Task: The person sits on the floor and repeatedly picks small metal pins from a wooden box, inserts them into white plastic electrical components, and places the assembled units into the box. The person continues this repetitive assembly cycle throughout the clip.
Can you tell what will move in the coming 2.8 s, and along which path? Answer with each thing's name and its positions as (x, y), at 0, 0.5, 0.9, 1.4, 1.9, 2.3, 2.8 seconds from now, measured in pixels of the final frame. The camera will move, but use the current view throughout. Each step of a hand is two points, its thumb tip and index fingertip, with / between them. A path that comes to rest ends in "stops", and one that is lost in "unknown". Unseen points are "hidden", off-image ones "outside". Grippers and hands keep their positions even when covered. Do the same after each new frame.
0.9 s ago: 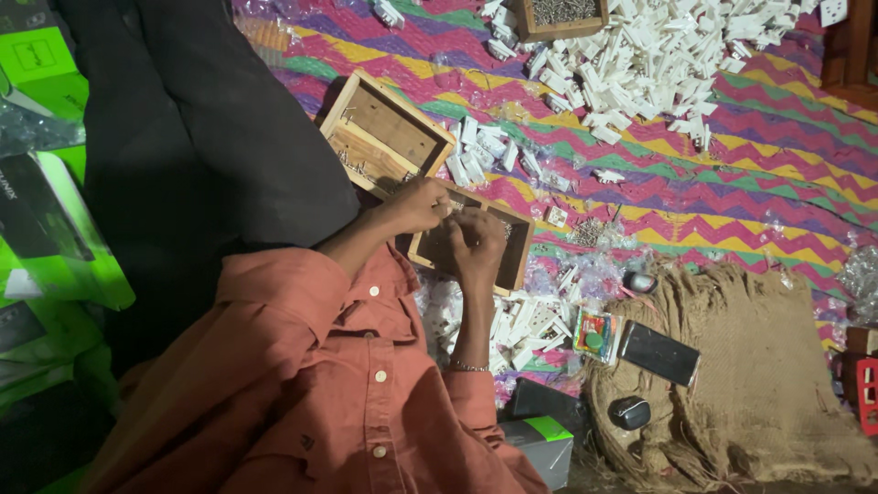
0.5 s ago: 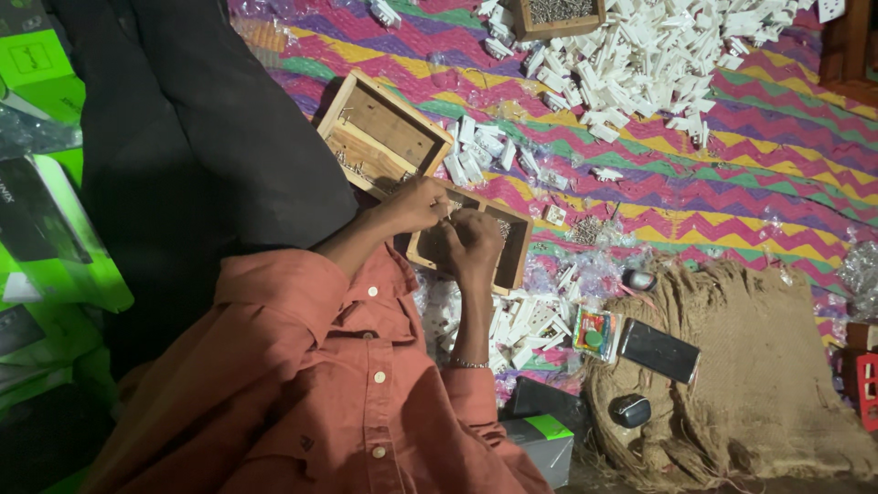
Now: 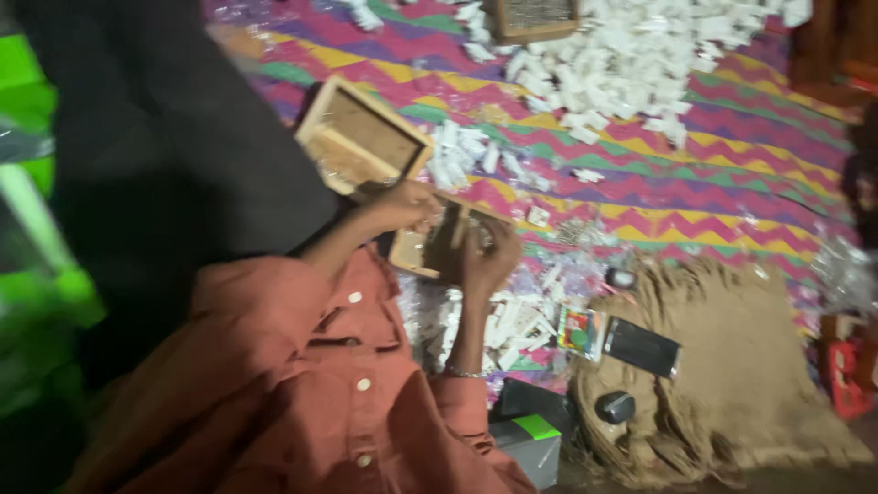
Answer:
right hand: (474, 228)/(482, 221) (417, 231)/(422, 220) (433, 216)/(440, 213) (440, 220)/(446, 215) (443, 217)/(450, 208) (436, 216)/(438, 207) (447, 211)/(449, 204)

